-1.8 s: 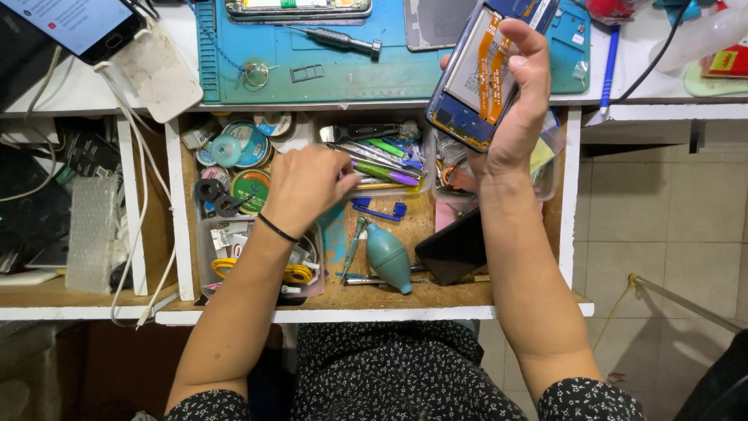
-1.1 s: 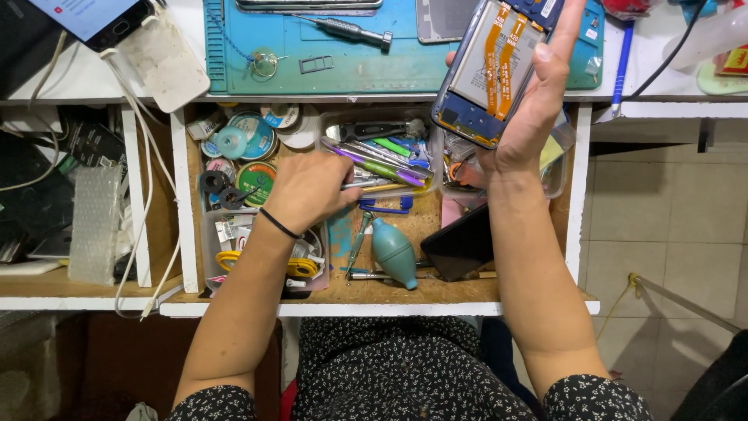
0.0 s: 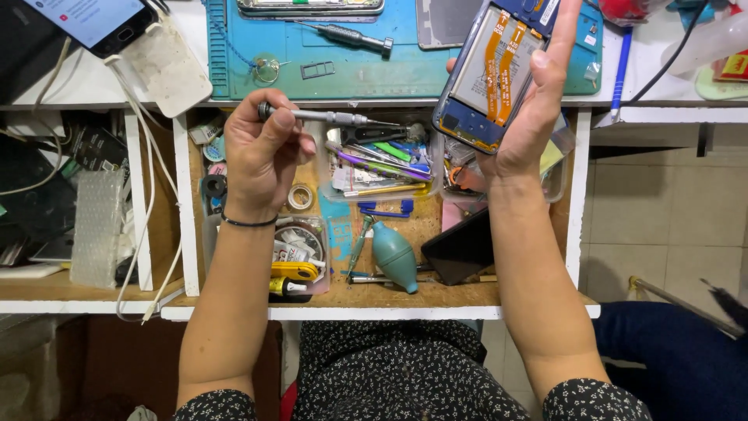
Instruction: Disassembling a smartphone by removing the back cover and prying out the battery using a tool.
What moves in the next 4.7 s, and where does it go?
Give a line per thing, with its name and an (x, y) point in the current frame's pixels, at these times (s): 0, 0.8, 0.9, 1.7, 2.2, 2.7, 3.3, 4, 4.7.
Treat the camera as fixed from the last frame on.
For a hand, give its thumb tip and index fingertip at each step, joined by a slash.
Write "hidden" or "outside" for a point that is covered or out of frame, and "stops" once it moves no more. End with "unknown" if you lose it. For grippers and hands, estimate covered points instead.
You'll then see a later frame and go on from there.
opened blue smartphone with orange flex cables: (496, 68) (493, 65) (481, 69) (546, 53) (580, 47) (547, 49) (382, 114) (385, 121) (384, 121)
dark gray precision screwdriver: (348, 37) (348, 37) (348, 37) (306, 59) (326, 32) (299, 34) (251, 38) (349, 80) (353, 77)
silver precision screwdriver: (330, 117) (364, 175) (364, 175) (364, 175) (364, 175) (364, 175) hidden hidden hidden
small SIM card tray: (317, 70) (317, 70) (317, 70) (317, 70) (340, 64) (463, 17) stops
left hand: (286, 114)/(287, 109) (331, 100)/(328, 94) (347, 75)/(358, 69) (317, 69)/(294, 64) (333, 59)/(328, 38) unknown
right hand: (539, 56)/outside (533, 58)/outside (516, 61)/outside (579, 57)/outside (613, 57)/(655, 5) (577, 53)/outside (387, 113)/(394, 118) (386, 131)/(376, 135) (388, 132)/(374, 135)

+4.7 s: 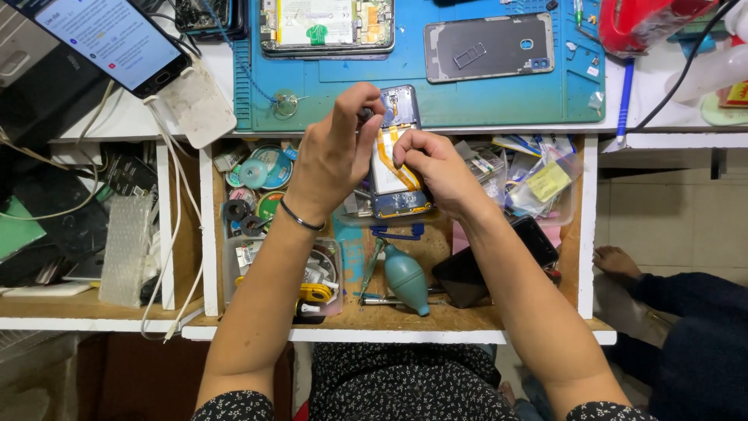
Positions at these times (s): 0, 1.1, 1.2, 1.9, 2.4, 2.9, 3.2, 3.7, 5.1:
dark gray precision screwdriver: (366, 115) (363, 101) (367, 104) (377, 110) (373, 106) (370, 108) (372, 106) (376, 103) (350, 100)
left hand: (373, 122)/(377, 95) (399, 93)/(363, 90) (396, 106)/(373, 91) (412, 108)/(380, 81) (402, 104)/(375, 71) (399, 102)/(372, 78) (397, 104)/(370, 77) (401, 110)/(377, 63) (366, 104)/(362, 87)
right hand: (399, 162)/(385, 165) (401, 157)/(392, 157) (401, 155)/(388, 146) (401, 152)/(392, 111) (399, 151)/(393, 109) (400, 151)/(392, 110) (398, 150)/(390, 112) (401, 149)/(392, 113) (401, 145)/(386, 113)

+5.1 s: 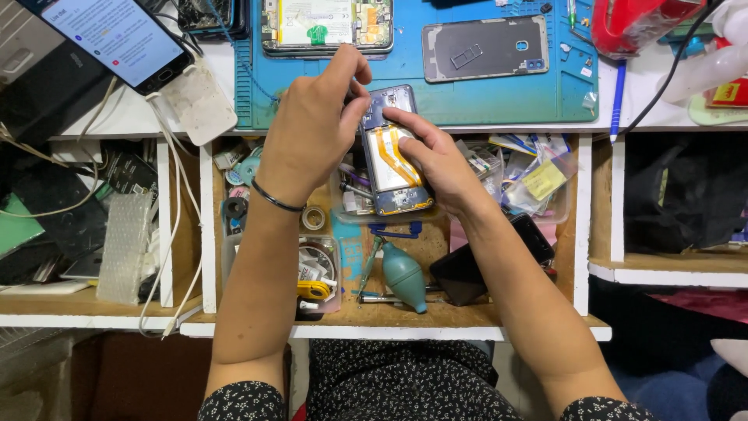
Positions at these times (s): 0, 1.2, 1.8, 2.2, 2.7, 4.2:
left hand: (364, 101)/(360, 84) (362, 127)/(381, 116) (374, 106)/(360, 94) (367, 110)/(378, 76) (362, 116)/(369, 88) (366, 118)/(351, 85)

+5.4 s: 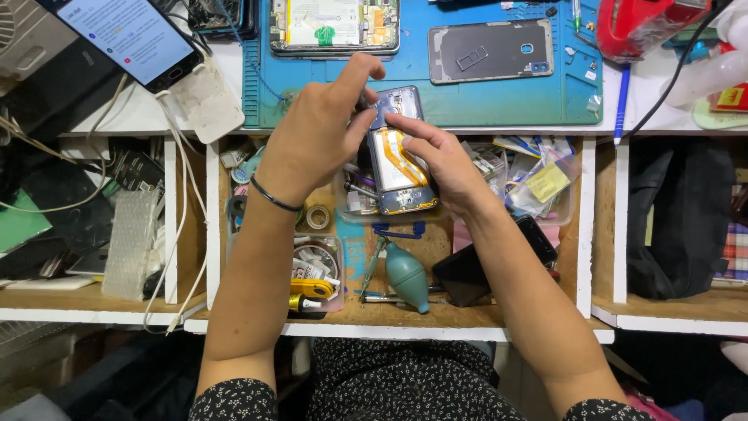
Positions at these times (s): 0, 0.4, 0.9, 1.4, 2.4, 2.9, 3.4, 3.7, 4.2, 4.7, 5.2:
dark gray precision screwdriver: (360, 103) (357, 97) (379, 105) (379, 107) (372, 101) (369, 98) (372, 106) (379, 102) (374, 74) (387, 116) (393, 113)
left hand: (372, 115)/(376, 79) (375, 109)/(373, 79) (392, 114)/(395, 89) (392, 114)/(393, 89) (384, 119)/(399, 101) (392, 105)/(369, 84) (391, 116)/(374, 80) (387, 114)/(387, 85) (377, 95)/(387, 58) (382, 126)/(376, 125) (383, 122)/(379, 123)
right hand: (400, 143)/(383, 116) (401, 143)/(385, 115) (412, 158)/(392, 95) (410, 156)/(402, 90) (412, 157)/(403, 93) (410, 155)/(401, 91) (410, 153)/(402, 91) (411, 154)/(392, 100) (410, 153)/(396, 96) (413, 156)/(403, 88) (412, 159)/(404, 91)

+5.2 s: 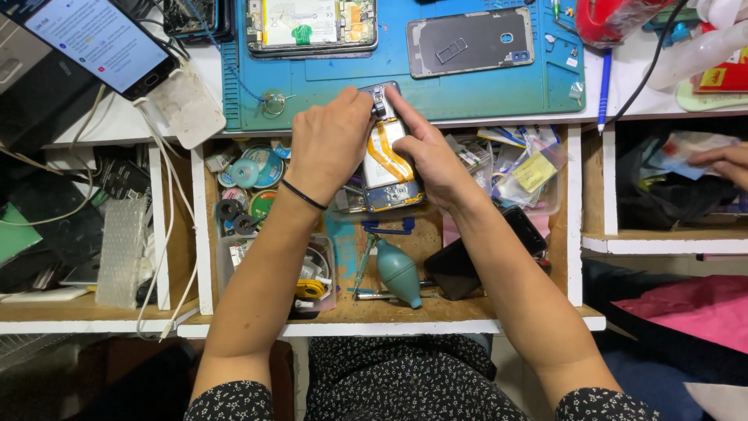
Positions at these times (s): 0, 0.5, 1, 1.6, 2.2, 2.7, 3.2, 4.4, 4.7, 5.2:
opened blue smartphone with orange flex cables: (387, 147) (388, 147) (387, 148) (389, 148) (388, 148) (389, 149) (385, 146) (369, 142) stops
dark gray precision screwdriver: (375, 110) (377, 110) (376, 112) (380, 109) (396, 110) (388, 115) (325, 138) (315, 135) stops
left hand: (365, 119)/(361, 120) (364, 117)/(363, 119) (358, 121)/(363, 121) (366, 116)/(365, 117) (393, 120)/(388, 110) (382, 129)/(379, 120) (355, 126)/(327, 162) (358, 150)/(317, 159) stops
right hand: (394, 155)/(383, 86) (393, 155)/(383, 85) (391, 155)/(382, 85) (393, 152)/(384, 84) (397, 114)/(387, 123) (393, 124)/(377, 133) (385, 128)/(379, 146) (445, 77)/(447, 86) (466, 58)/(462, 63) (470, 63)/(473, 45)

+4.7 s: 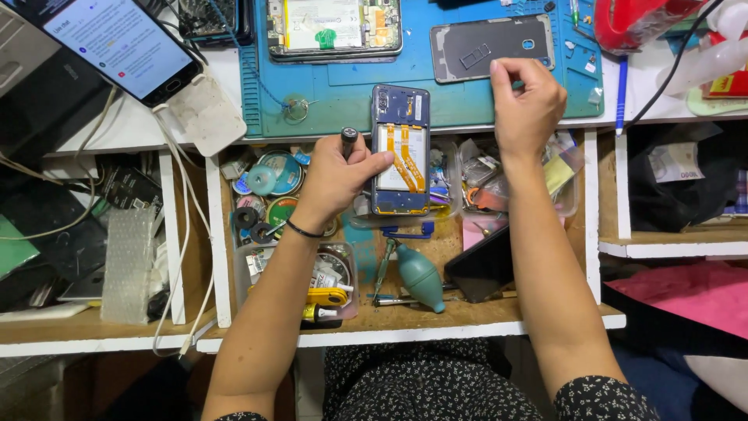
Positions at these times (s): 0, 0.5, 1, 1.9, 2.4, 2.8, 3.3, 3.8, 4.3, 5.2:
opened blue smartphone with orange flex cables: (401, 150) (398, 148) (398, 149) (396, 148) (396, 148) (395, 148) (396, 136) (405, 150) (392, 167) (391, 166)
dark gray precision screwdriver: (347, 143) (345, 142) (347, 140) (342, 141) (341, 142) (342, 141) (330, 137) (339, 145) (291, 126) (324, 136)
left hand: (388, 156)/(348, 167) (387, 155)/(345, 166) (387, 157)/(347, 167) (386, 155)/(349, 169) (385, 155)/(347, 168) (386, 153)/(349, 167) (380, 143)/(338, 163) (372, 143)/(342, 164) (311, 120)/(294, 112) (340, 128)/(326, 119)
right hand: (497, 64)/(494, 68) (500, 68)/(504, 51) (461, 103)/(481, 117) (473, 132)/(478, 123) (473, 131)/(479, 124) (474, 131)/(477, 123) (466, 111)/(473, 81) (411, 150)/(433, 76) (407, 178)/(402, 188) (404, 176)/(395, 186)

